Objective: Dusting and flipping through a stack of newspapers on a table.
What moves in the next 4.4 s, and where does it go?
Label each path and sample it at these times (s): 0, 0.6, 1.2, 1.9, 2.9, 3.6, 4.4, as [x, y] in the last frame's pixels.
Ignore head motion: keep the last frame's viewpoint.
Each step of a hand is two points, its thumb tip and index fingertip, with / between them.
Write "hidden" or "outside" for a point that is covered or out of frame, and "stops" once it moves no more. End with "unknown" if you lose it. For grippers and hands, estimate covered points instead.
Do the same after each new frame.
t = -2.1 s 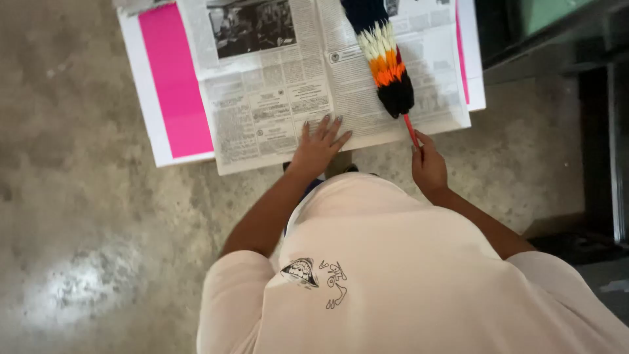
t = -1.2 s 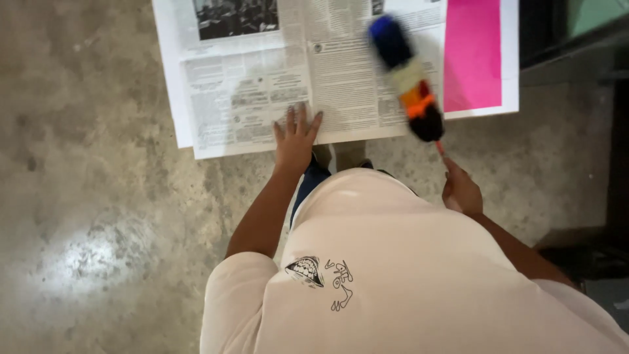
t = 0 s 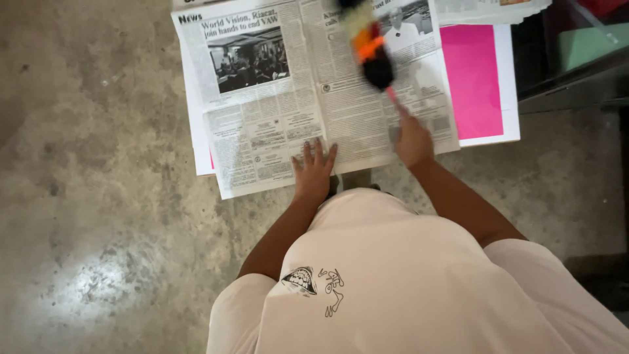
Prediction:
multicolored duster with red handle: [367, 41] [443, 19] outside [512, 11] stops
newspaper with World Vision and Money Matters pages: [316, 87] [316, 87] [329, 68] [339, 61] [356, 62] [342, 65] [336, 78]
left hand: [324, 166]/[335, 146] [334, 175]/[339, 143] [379, 152]/[380, 131] [383, 155]/[386, 130] [277, 115]/[272, 116] [243, 141]/[236, 147] [349, 93]/[338, 61]
right hand: [402, 129]/[397, 105] [465, 111]/[465, 86] [490, 95]/[493, 72] [471, 100]/[475, 85] [369, 135]/[366, 107] [338, 142]/[344, 111] [351, 179]/[350, 151]

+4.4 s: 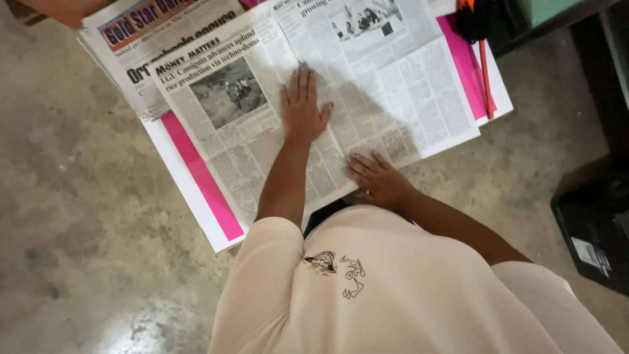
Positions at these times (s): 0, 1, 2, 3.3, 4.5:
multicolored duster with red handle: [470, 4] outside [351, 151] [415, 98] [416, 10]
newspaper with World Vision and Money Matters pages: [310, 87] [329, 68] [289, 99] [282, 110] [284, 108]
left hand: [329, 104]/[309, 73] [270, 170]/[227, 182] [222, 202]/[206, 195] [333, 170]/[312, 149] [350, 188]/[315, 149]
right hand: [355, 197]/[347, 168] [492, 62]/[499, 55] [412, 181]/[410, 172] [457, 155]/[447, 134] [422, 104]/[428, 105]

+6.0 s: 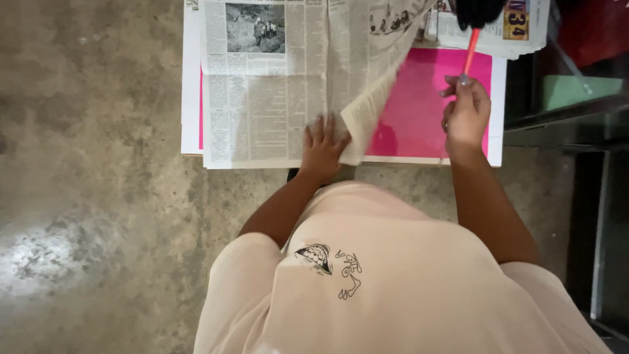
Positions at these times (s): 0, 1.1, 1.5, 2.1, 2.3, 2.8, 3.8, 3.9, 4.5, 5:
multicolored duster with red handle: [482, 6] [271, 117] [197, 124] [199, 83] [297, 61] [179, 44] [196, 25] stops
newspaper with World Vision and Money Matters pages: [326, 75] [312, 68] [312, 68] [312, 68] [312, 68] [312, 68] [372, 73] [365, 76] [330, 82] [335, 81]
left hand: [342, 165]/[350, 134] [251, 180]/[249, 179] [204, 193]/[200, 191] [199, 168]/[187, 150] [255, 124]/[249, 115] [180, 116]/[173, 116] [291, 139]/[282, 117] [296, 135]/[286, 116] [287, 137]/[276, 136] [279, 135]/[275, 136]
right hand: [465, 80]/[450, 80] [317, 148]/[317, 121] [319, 154]/[317, 125] [321, 163]/[321, 131] [322, 166]/[323, 135] [327, 170]/[325, 137] [481, 113]/[496, 99] [412, 114]/[417, 97] [338, 133]/[337, 122] [378, 139]/[385, 114]

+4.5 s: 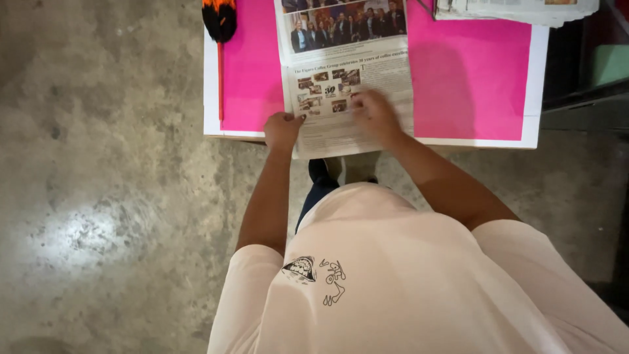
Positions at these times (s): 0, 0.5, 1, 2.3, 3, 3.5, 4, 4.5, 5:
multicolored duster with red handle: [219, 4] [219, 4] [219, 4] [309, 95] [317, 57] [308, 27] [257, 39] [226, 14] [226, 14]
newspaper with World Vision and Money Matters pages: [346, 61] [351, 61] [352, 43] [357, 40] [357, 40] [357, 40] [357, 40] [337, 71] [359, 72]
left hand: [303, 120]/[293, 120] [295, 119]/[291, 120] [292, 95]/[288, 98] [291, 154]/[287, 141] [295, 121]/[291, 107] [285, 85]/[280, 77] [247, 98]/[245, 95] [275, 159]/[287, 123] [283, 74]/[282, 67]
right hand: [352, 114]/[352, 104] [395, 124]/[404, 97] [391, 105]/[407, 79] [407, 131]/[411, 105] [404, 138]/[404, 117] [406, 151]/[407, 131] [402, 164]/[404, 143] [406, 153]/[403, 149] [442, 28]/[444, 28]

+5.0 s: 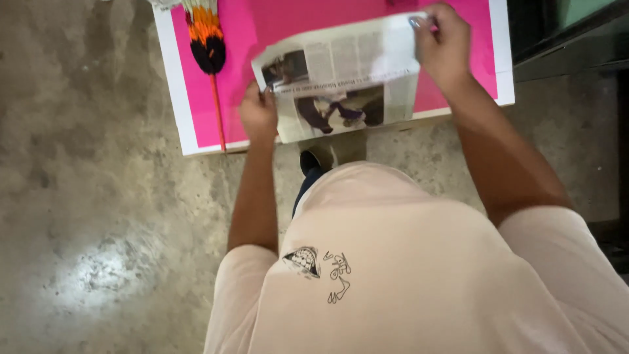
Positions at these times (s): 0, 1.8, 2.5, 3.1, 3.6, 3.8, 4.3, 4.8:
multicolored duster with red handle: [204, 27] [204, 27] [204, 27] [171, 52] [278, 42] [336, 62] [338, 97] [420, 47]
newspaper with World Vision and Money Matters pages: [342, 79] outside outside outside hidden hidden hidden hidden
newspaper with 'Oro schools secure' headline: [200, 7] [200, 7] outside outside [299, 99] [316, 98] [351, 86] [354, 74]
left hand: [267, 92]/[265, 85] [245, 120]/[244, 108] [195, 145]/[187, 139] [187, 137]/[183, 133] [280, 135]/[280, 122] [333, 124]/[331, 112] [319, 156]/[316, 136] [322, 147]/[316, 125]
right hand: [417, 19]/[420, 20] outside outside [281, 8]/[292, 10] [360, 143]/[357, 129] [320, 151]/[323, 126] [402, 157]/[403, 150] [457, 118]/[454, 108]

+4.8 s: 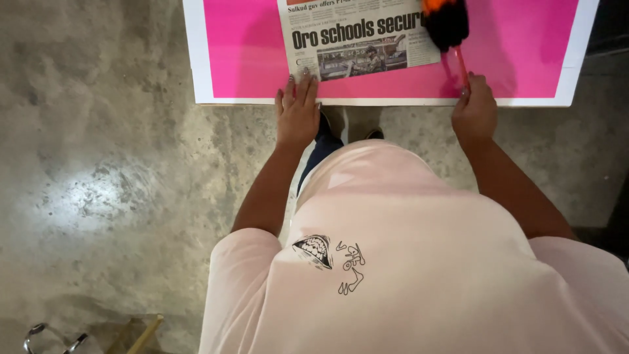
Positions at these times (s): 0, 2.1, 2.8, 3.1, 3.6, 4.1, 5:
multicolored duster with red handle: [441, 4] [540, 15] [374, 70] [422, 27] outside outside outside
newspaper with 'Oro schools secure' headline: [362, 26] hidden [373, 34] [373, 34] [373, 34] [373, 34] [376, 44]
right hand: [465, 90]/[465, 78] [504, 124]/[511, 113] [442, 129]/[426, 109] [452, 123]/[445, 105] [470, 98]/[473, 73] [389, 95]/[386, 70] [400, 102]/[397, 95]

